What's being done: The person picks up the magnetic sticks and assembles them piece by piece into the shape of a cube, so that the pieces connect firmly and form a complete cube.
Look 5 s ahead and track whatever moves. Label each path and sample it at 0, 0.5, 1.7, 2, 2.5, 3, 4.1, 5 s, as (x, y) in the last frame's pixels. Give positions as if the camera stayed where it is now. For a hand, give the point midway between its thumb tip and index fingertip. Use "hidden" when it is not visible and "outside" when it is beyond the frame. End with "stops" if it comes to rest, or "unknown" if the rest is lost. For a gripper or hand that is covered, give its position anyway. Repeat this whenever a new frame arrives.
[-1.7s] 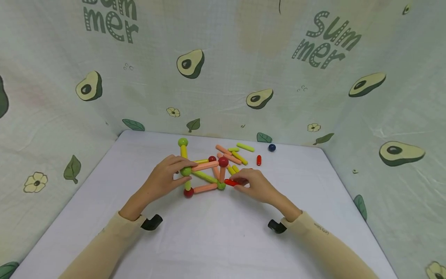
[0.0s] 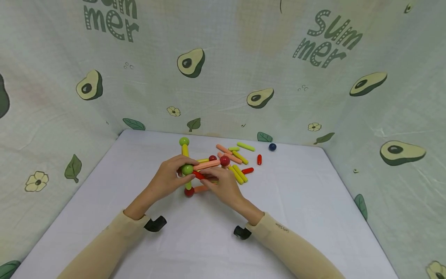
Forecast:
long yellow magnetic stick: (240, 173) (240, 173) (243, 178) (243, 176) (224, 184) (210, 184) (211, 178) (210, 178)
right hand: (200, 178) (234, 179) (246, 178) (245, 178) (226, 188) (213, 187) (212, 179) (222, 178)

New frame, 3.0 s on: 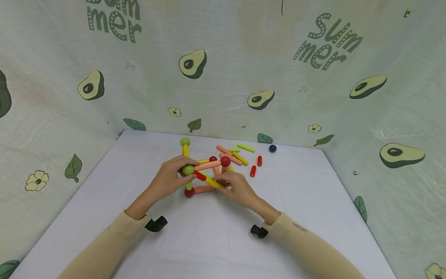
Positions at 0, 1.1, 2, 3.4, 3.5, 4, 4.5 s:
long yellow magnetic stick: (215, 184) (214, 178) (212, 178) (203, 183) (203, 183) (198, 185) (189, 179)
left hand: (197, 173) (198, 172) (195, 170) (209, 170) (208, 171) (204, 176) (196, 178)
right hand: (215, 187) (213, 179) (223, 178) (219, 170) (216, 169) (217, 176) (219, 187)

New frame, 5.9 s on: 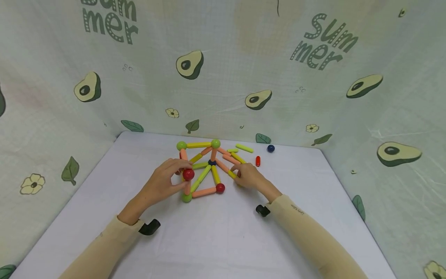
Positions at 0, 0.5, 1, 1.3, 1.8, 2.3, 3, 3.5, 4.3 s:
long yellow magnetic stick: (234, 176) (236, 177) (222, 169) (211, 170) (206, 172) stops
right hand: (232, 176) (233, 179) (222, 173) (209, 173) (204, 175) (209, 173) (264, 152) (270, 150) (270, 156)

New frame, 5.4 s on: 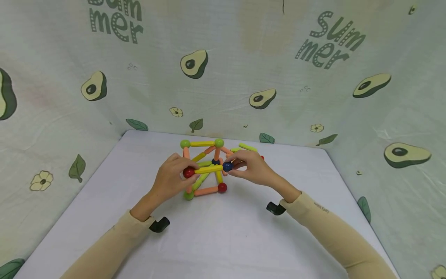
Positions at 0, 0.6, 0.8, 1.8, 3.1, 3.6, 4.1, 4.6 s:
long yellow magnetic stick: (242, 158) (242, 158) (242, 158) (242, 158) (229, 177) (225, 178) (223, 177) (225, 173)
left hand: (198, 174) (214, 171) (218, 171) (217, 171) (217, 171) (218, 171) (217, 170) (198, 172)
right hand: (228, 170) (225, 170) (225, 170) (243, 155) (230, 178) (226, 179) (223, 176) (225, 169)

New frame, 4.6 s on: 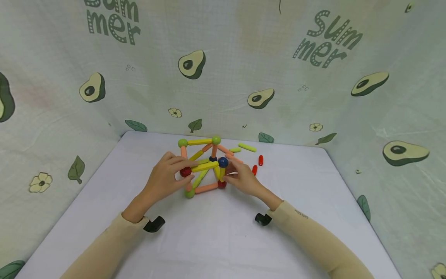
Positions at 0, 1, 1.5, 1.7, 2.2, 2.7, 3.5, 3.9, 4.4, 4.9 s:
long pink magnetic stick: (232, 158) (232, 158) (233, 159) (233, 159) (237, 164) (235, 177) (204, 177) stops
right hand: (223, 169) (241, 160) (236, 161) (237, 162) (240, 165) (236, 180) (206, 182) (203, 181) (209, 182) (243, 174)

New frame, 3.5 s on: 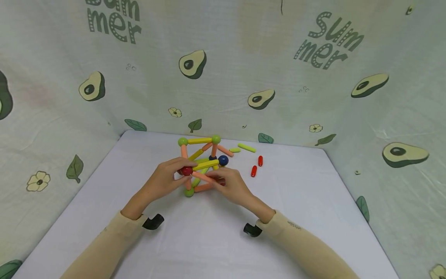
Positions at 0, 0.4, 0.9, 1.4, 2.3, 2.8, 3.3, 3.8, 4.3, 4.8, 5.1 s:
short red magnetic stick: (254, 171) (254, 171) (254, 171) (254, 171) (253, 176) (239, 185) (217, 184) (217, 184) (222, 182) (229, 189) (233, 189)
right hand: (206, 182) (203, 182) (209, 183) (243, 175) (254, 180) (238, 187) (215, 188) (216, 187) (221, 186) (229, 193) (232, 194)

